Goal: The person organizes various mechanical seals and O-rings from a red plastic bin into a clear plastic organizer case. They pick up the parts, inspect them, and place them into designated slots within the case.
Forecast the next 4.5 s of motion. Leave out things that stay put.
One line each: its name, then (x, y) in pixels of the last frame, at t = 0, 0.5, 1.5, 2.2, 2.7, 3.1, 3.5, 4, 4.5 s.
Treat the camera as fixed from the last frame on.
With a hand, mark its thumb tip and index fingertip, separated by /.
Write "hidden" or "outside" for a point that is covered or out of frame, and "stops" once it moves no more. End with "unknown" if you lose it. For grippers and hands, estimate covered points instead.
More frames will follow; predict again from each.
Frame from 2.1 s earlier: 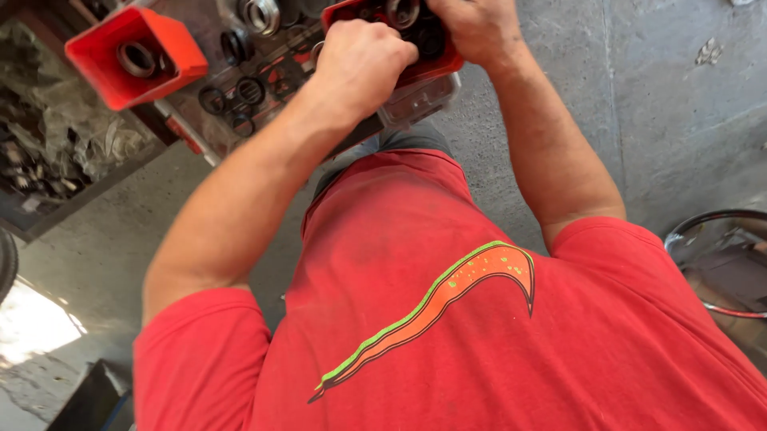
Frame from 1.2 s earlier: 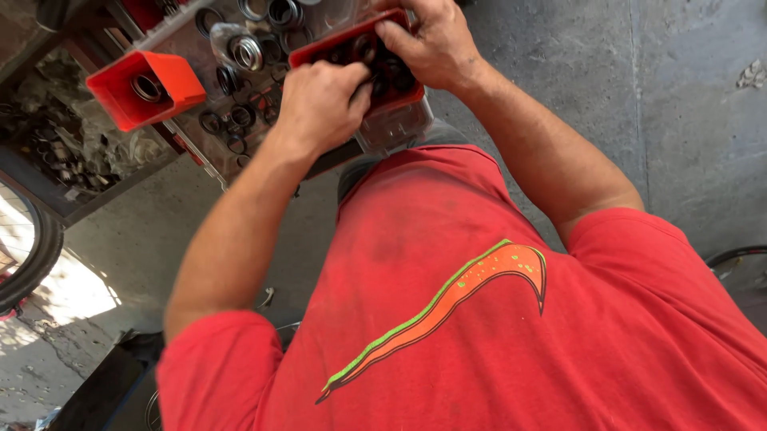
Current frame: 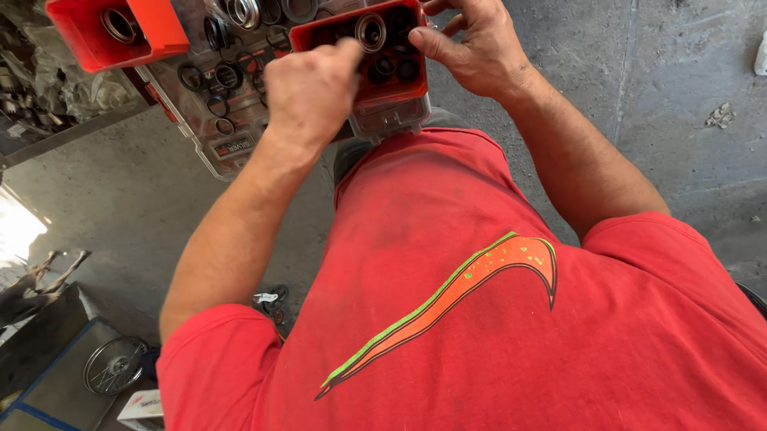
silver metal bearing ring: (370, 32) (366, 31) (369, 33) (339, 82) (322, 73) (309, 67) (295, 60) stops
left hand: (350, 70)/(345, 59) (345, 79)/(343, 69) (377, 68)/(361, 50) (327, 100)/(328, 91) (350, 69)/(359, 68) (371, 81)/(343, 84) (393, 58)/(400, 45) (372, 60)/(365, 46) (369, 70)/(360, 60)
right hand: (414, 33)/(421, 5) (416, 34)/(413, 3) (414, 35)/(417, 11) (414, 38)/(411, 7) (412, 38)/(413, 19) (412, 36)/(414, 17) (411, 37)/(411, 17) (412, 37)/(411, 21) (411, 41)/(412, 13)

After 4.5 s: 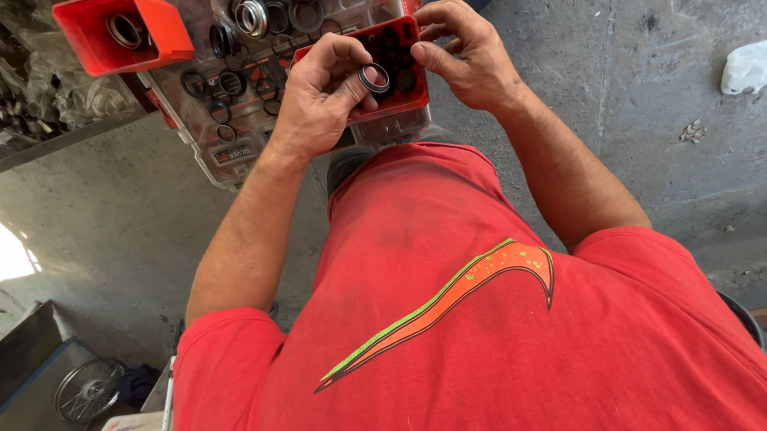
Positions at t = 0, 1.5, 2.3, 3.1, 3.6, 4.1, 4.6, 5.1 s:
large red plastic bin: (372, 67) (379, 67) (375, 67) (353, 66) (351, 69) (355, 70) outside outside
small red plastic bin: (122, 34) (122, 34) hidden (138, 45) (148, 32) (147, 36) (133, 29) (131, 26)
clear plastic organizer case: (273, 69) (273, 69) (273, 69) (261, 41) (254, 47) (250, 57) (257, 57) (257, 46)
left hand: (374, 72)/(366, 63) (243, 127)/(243, 114) (206, 129)/(214, 119) (90, 74)/(34, 38) (86, 49)/(42, 5) (93, 41)/(77, 15) (78, 34)/(80, 14) (89, 54)/(75, 54)
right hand: (413, 48)/(414, 22) (408, 64)/(410, 31) (395, 66)/(392, 41) (370, 53)/(366, 39) (384, 51)/(367, 37) (397, 38)/outside outside outside

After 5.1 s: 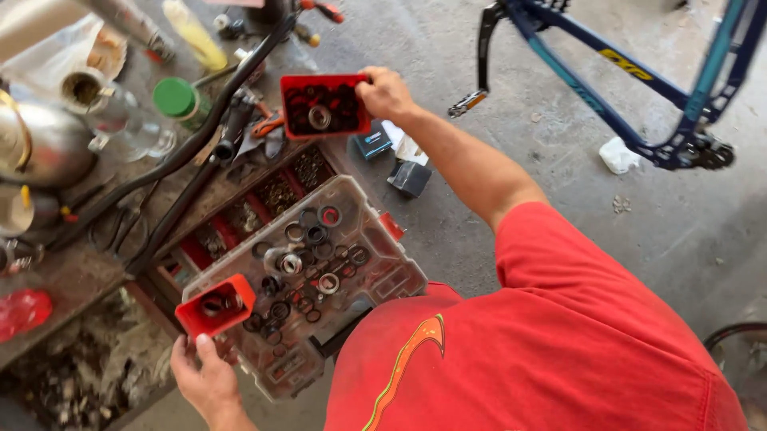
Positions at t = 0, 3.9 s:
clear plastic organizer case: (302, 285) (281, 312)
left hand: (198, 337)/(181, 341) (271, 354)/(262, 348)
right hand: (363, 88)/(352, 86) (300, 269)/(292, 255)

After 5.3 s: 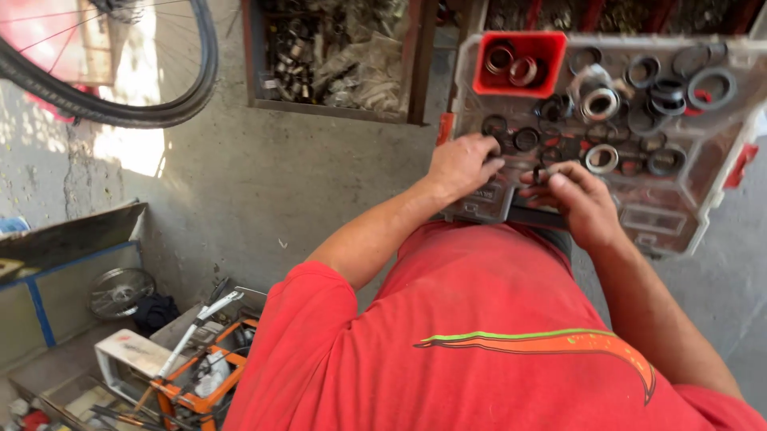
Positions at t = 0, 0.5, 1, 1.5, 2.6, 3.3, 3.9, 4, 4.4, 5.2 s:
black spacer ring: (538, 175) (583, 177) (571, 173) (592, 185) (609, 183) (603, 188) (632, 193) (633, 190) (638, 182) (626, 183)
thin black ring: hidden (492, 162) (527, 153) (491, 155) hidden hidden (504, 150) stops
black spacer ring: hidden hidden hidden hidden (540, 164) (553, 167) (617, 180) (634, 181) (514, 127) (634, 178)
left hand: (503, 165)/(497, 154) (512, 162)/(507, 161) (527, 164)/(521, 163) (499, 158)/(501, 153) (548, 158)/(549, 150) (558, 171)/(554, 169) (613, 194)/(614, 189) (628, 193)/(630, 187) (524, 140)/(517, 139) (639, 186)/(645, 160)
right hand: (554, 178)/(543, 177) (583, 188)/(580, 185) (568, 191)/(575, 184) (587, 192)/(606, 177) (609, 194)/(621, 175) (605, 198)/(614, 186) (636, 191)/(627, 172) (636, 190)/(624, 169) (651, 197)/(632, 159) (644, 187)/(619, 156)

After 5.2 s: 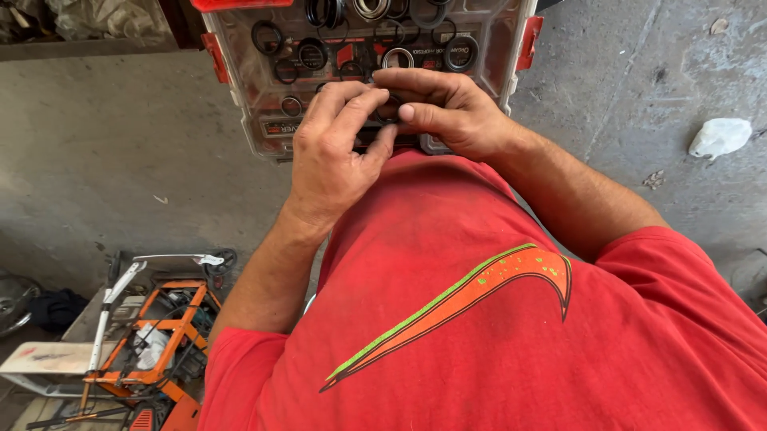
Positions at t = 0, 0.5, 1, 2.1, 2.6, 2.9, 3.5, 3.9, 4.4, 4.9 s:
black spacer ring: (391, 110) (387, 140) (377, 151) (382, 117) stops
black spacer ring: (381, 114) (374, 139) (365, 150) (299, 102) (267, 118) (254, 125) (261, 109) (253, 110) (244, 100) (255, 103)
left hand: (391, 120)/(385, 90) (378, 138)/(371, 127) (374, 153)/(365, 141) (290, 115)/(297, 112) (247, 131)/(259, 129) (243, 137)/(257, 132) (270, 134)/(252, 87) (262, 134)/(238, 93) (265, 119)/(218, 70) (262, 119)/(251, 83)
right hand: (404, 113)/(380, 76) (391, 141)/(370, 119) (375, 145)/(353, 134) (379, 120)/(383, 116) stops

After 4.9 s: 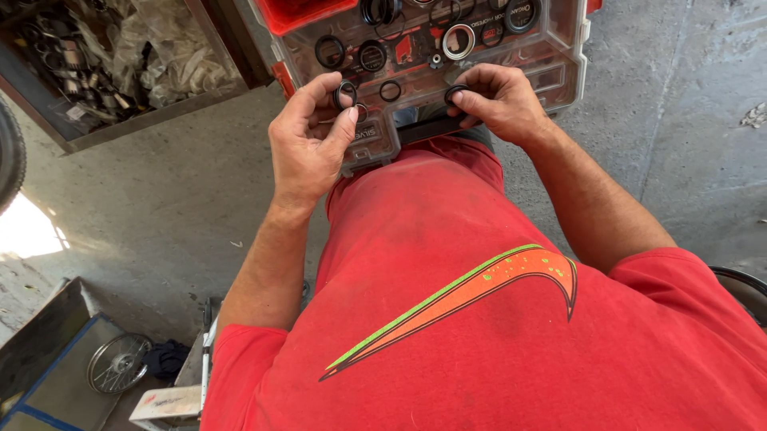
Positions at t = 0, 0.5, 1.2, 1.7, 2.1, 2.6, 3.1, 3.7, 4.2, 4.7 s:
black spacer ring: (457, 95) (463, 93) (418, 111) (458, 95) (476, 85) (499, 72) (523, 66) (535, 45) (541, 48) (527, 47)
black spacer ring: (345, 97) (359, 115) (421, 120) (465, 105) (477, 100) (493, 92) (527, 88) (544, 89) stops
thick black seal ring: (330, 51) (330, 51) (330, 51) (327, 56) (458, 102) (430, 81) (474, 70) (496, 77) (483, 80) (477, 79)
left hand: (353, 112)/(340, 78) (361, 124)/(357, 95) (369, 106)/(366, 86) (345, 55)/(319, 46) (461, 108)/(455, 83) (433, 84)/(430, 65) (473, 94)/(466, 62) (510, 88)/(507, 56) (508, 73)/(504, 72) (510, 64)/(502, 70)
right hand: (454, 96)/(456, 94) (461, 101)/(456, 86) (405, 88)/(406, 112) (447, 74)/(442, 89) (459, 68)/(440, 87) (500, 66)/(479, 66) (527, 62)/(497, 57) (548, 57)/(511, 51) (548, 39)/(497, 55) (538, 46)/(498, 47)

